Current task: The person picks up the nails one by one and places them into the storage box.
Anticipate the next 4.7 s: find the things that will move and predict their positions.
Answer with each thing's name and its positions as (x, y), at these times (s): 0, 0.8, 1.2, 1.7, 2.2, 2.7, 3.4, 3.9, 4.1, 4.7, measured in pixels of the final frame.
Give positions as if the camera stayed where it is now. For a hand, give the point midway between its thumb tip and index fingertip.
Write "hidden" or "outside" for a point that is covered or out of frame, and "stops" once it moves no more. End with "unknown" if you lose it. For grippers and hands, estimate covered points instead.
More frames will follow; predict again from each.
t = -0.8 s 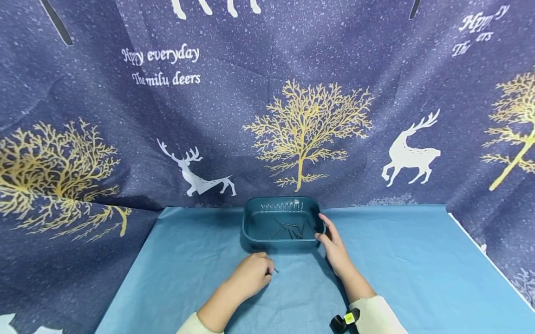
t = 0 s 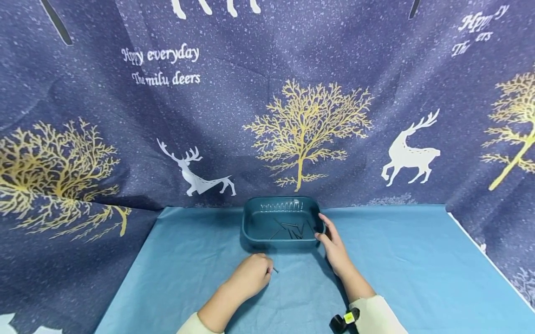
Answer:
small dark metal nail: hidden hidden hidden (260, 248) (259, 229) (263, 232) (270, 236) stops
left hand: (265, 276) (262, 274) (264, 269) (264, 252) (264, 229) (263, 210) (265, 217) (272, 234) (274, 247) (274, 269)

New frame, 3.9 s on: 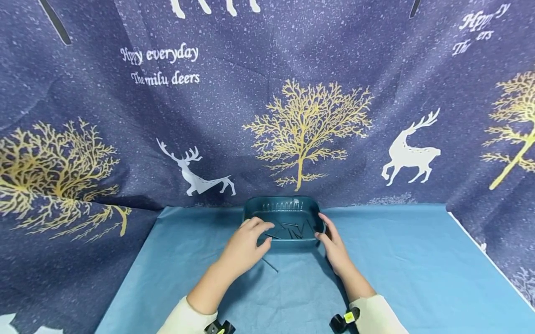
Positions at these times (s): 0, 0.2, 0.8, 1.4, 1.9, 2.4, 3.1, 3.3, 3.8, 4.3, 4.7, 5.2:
small dark metal nail: (271, 264) (271, 264) (271, 264) (274, 270) (274, 271) (273, 270) (271, 257) (272, 249) (259, 221) (251, 214) (251, 215) (270, 223)
left hand: (272, 234) (274, 247) (274, 269) (270, 274) (270, 275) (268, 275) (270, 261) (272, 253) (260, 224) (253, 216) (253, 215) (250, 206)

